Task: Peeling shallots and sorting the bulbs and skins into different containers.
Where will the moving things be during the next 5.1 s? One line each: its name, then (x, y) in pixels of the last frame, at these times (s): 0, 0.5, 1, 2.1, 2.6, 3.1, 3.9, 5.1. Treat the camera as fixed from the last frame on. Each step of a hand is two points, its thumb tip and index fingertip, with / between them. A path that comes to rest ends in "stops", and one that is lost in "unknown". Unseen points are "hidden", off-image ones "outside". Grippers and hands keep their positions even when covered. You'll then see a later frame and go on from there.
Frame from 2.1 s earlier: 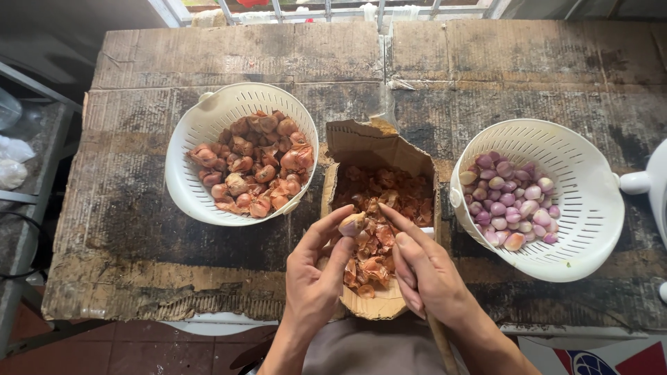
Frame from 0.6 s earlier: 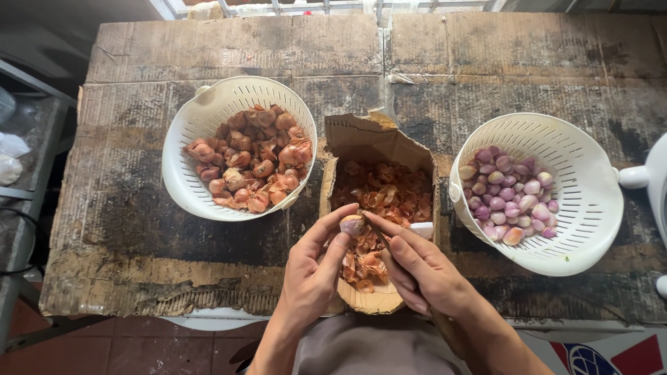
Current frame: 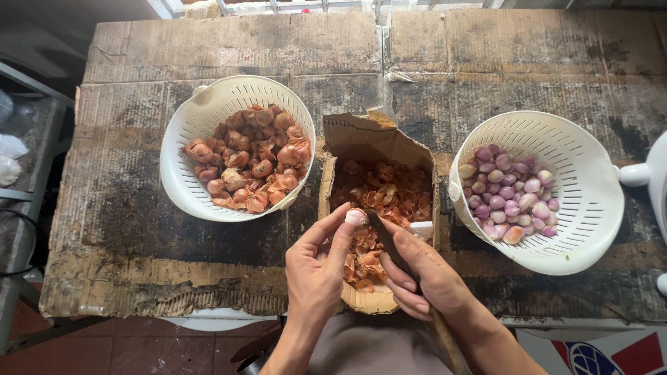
wooden-handled knife: (413, 279) (411, 284) (416, 297) (423, 277) (398, 271) (388, 247) (424, 288) (420, 293)
small pale shallot: hidden hidden hidden (357, 227) (367, 219) (370, 225) (363, 218) (358, 213)
left hand: (354, 224)/(353, 205) (360, 231)/(358, 206) (357, 229)/(358, 210) (357, 232)/(366, 209) (361, 225)/(368, 211) (370, 233)/(375, 216) (366, 232)/(359, 202) (362, 228)/(353, 196)
right hand: (400, 239)/(368, 215) (394, 245)/(366, 213) (391, 249)/(366, 216) (408, 223)/(409, 272) (391, 251)/(376, 205) (390, 242)/(375, 228) (401, 236)/(402, 186) (409, 251)/(383, 204)

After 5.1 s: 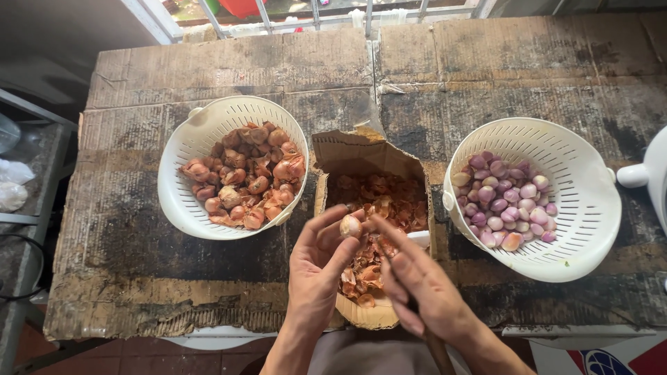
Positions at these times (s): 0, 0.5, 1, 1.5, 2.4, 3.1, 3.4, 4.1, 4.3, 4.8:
wooden-handled knife: (414, 304) (410, 287) (407, 296) (406, 289) (383, 261) (413, 282) (429, 298) (502, 290) (522, 287) (491, 274)
small pale shallot: (350, 227) (354, 228) (351, 228) (356, 226) (355, 233) (367, 243) (346, 228) hidden hidden hidden
tan-skinned shallot: (229, 196) (229, 196) (229, 196) (229, 196) (229, 196) (229, 196) (229, 196) (325, 208) (352, 212) (417, 220)
left hand: (354, 242)/(346, 211) (354, 241)/(350, 217) (355, 244)/(347, 215) (356, 234)/(361, 213) (356, 241)/(358, 219) (364, 254)/(367, 239) (329, 224)/(351, 216) (318, 185)/(310, 183) (349, 196)/(344, 175) (408, 229)/(412, 203)
right hand: (400, 263)/(375, 217) (400, 247)/(362, 226) (389, 255)/(362, 220) (395, 248)/(364, 220) (383, 264)/(368, 221) (403, 234)/(382, 236) (408, 237)/(389, 206) (516, 290)/(484, 269) (506, 298)/(481, 271) (442, 251)/(430, 230)

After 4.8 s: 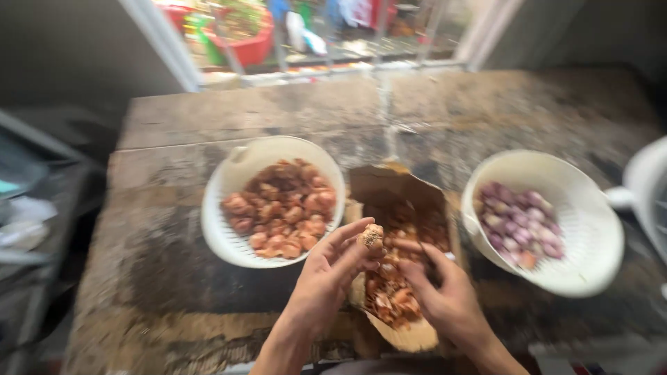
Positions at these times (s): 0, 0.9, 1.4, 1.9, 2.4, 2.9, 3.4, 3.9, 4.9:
wooden-handled knife: (449, 278) (387, 258) (377, 270) (382, 279) (374, 284) (380, 266) (358, 270) (376, 289) (368, 299)
tan-skinned shallot: (371, 236) (360, 252) (353, 262) (345, 271) (347, 274) (353, 262) (338, 271) (325, 265) (323, 262)
orange-skinned shallot: hidden hidden hidden hidden hidden (320, 277) (327, 285) (306, 283) hidden
left hand: (368, 245)/(372, 221) (360, 275)/(364, 248) (345, 271)/(351, 244) (340, 280)/(345, 248) (352, 292)/(347, 266) (349, 270)/(344, 265) (349, 273)/(352, 264) (329, 268)/(328, 263) (326, 273)/(324, 263)
right hand: (402, 262)/(391, 244) (370, 262)/(365, 255) (363, 274)/(357, 251) (360, 278)/(356, 259) (354, 279)/(363, 278) (363, 258)/(343, 250) (347, 280)/(334, 243) (376, 260)/(354, 226) (358, 271)/(344, 267)

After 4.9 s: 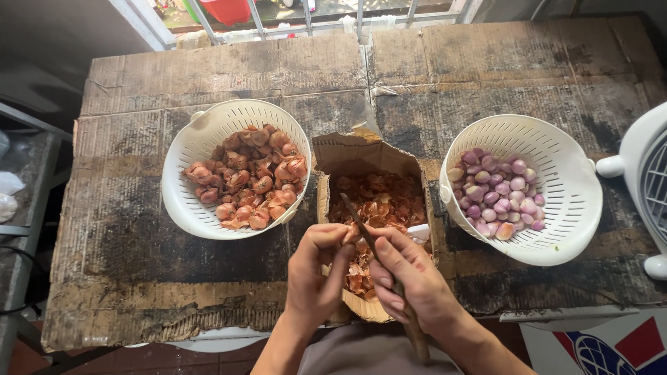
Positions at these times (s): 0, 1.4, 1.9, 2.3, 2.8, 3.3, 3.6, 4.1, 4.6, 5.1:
wooden-handled knife: (391, 276) (396, 292) (393, 294) (374, 258) (402, 276) (399, 286) (395, 285) (396, 283) (404, 277) (397, 280)
left hand: (349, 246)/(348, 236) (345, 239)/(341, 226) (350, 240)/(347, 230) (353, 246)/(349, 241) (344, 239)/(353, 230) (345, 236)/(343, 227) (341, 240)/(344, 230) (338, 242)/(343, 221) (343, 242)/(334, 212) (351, 244)/(356, 224)
right hand: (382, 247)/(367, 241) (380, 261)/(360, 224) (379, 264)/(358, 222) (375, 262)/(355, 231) (394, 237)/(363, 242) (389, 257)/(371, 213) (385, 260)/(358, 227) (388, 256)/(360, 230) (401, 242)/(364, 225) (385, 250)/(360, 221)

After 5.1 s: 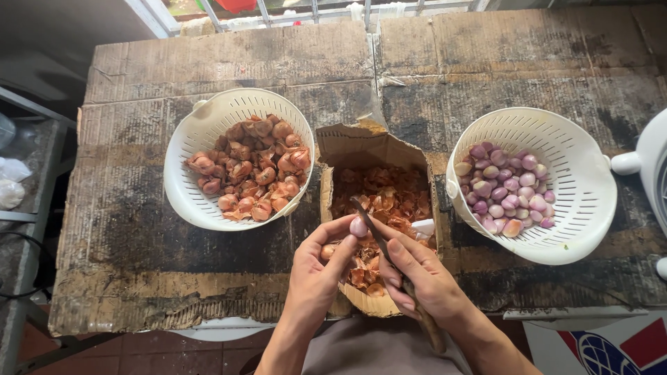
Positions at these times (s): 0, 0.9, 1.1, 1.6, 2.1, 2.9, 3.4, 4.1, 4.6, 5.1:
wooden-handled knife: (402, 276) (402, 279) (402, 279) (421, 271) (405, 280) (406, 293) (406, 278) (405, 294) (406, 287) (425, 263)
tan-skinned shallot: (359, 226) (353, 228) (354, 227) (355, 231) (354, 230) (352, 229) (354, 227) (353, 225) (414, 201) hidden
orange-skinned shallot: (328, 251) (323, 252) (325, 253) (325, 252) (322, 254) (319, 256) (320, 255) (323, 259) (335, 237) (346, 218)
left hand: (356, 238)/(361, 218) (351, 235)/(355, 220) (348, 236)/(354, 213) (354, 234)/(354, 231) (356, 233)/(356, 233) (352, 237)/(353, 225) (351, 235)/(352, 222) (352, 237)/(352, 223) (398, 213)/(398, 182) (356, 225)/(356, 199)
right hand: (390, 246)/(365, 215) (394, 248)/(357, 227) (395, 247)/(358, 227) (415, 231)/(384, 207) (396, 249)/(372, 219) (388, 254)/(364, 223) (395, 241)/(364, 221) (386, 252)/(363, 221) (386, 231)/(388, 273) (420, 225)/(372, 227)

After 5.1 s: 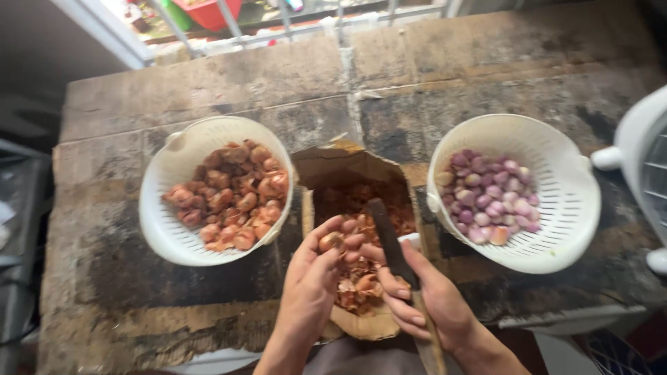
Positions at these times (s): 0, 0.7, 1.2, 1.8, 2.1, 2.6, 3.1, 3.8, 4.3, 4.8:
wooden-handled knife: (412, 283) (357, 264) (359, 269) (360, 272) (353, 266) (347, 259) (384, 283) (394, 290) (386, 297) (356, 279)
orange-skinned shallot: (330, 242) (328, 241) (332, 245) (332, 250) (334, 254) (336, 255) (338, 247) (327, 246) (324, 247) (324, 252)
left hand: (341, 249)/(340, 220) (331, 252)/(338, 237) (333, 256)/(340, 239) (335, 264)/(340, 245) (338, 265)/(342, 249) (337, 271)/(333, 243) (340, 260)/(335, 223) (324, 259)/(324, 227) (327, 260)/(323, 234) (331, 260)/(316, 251)
right hand: (404, 245)/(357, 249) (359, 272)/(343, 229) (361, 278)/(339, 233) (363, 283)/(342, 246) (359, 275)/(344, 256) (355, 265)/(346, 259) (377, 248)/(359, 255) (377, 251)/(367, 211) (373, 264)/(360, 219) (357, 276)/(334, 242)

